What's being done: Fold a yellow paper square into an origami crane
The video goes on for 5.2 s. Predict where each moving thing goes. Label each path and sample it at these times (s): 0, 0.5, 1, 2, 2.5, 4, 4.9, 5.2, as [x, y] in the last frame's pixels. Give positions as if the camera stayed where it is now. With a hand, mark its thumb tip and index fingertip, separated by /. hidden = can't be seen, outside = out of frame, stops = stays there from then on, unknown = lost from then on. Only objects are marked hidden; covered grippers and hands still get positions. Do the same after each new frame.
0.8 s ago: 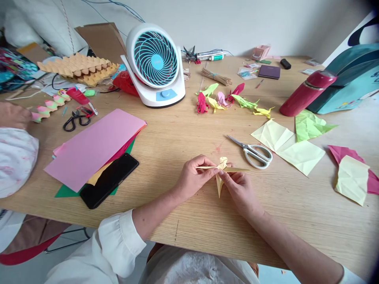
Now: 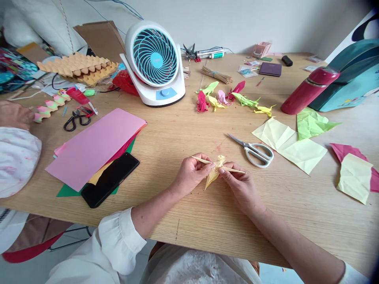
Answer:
left hand: [218, 165]/[210, 167] [222, 169]/[210, 170] [219, 168]/[214, 168] [214, 162]/[210, 170] [205, 150]/[203, 160] [223, 172]/[213, 171] [221, 171]/[212, 171] [219, 171]/[212, 172]

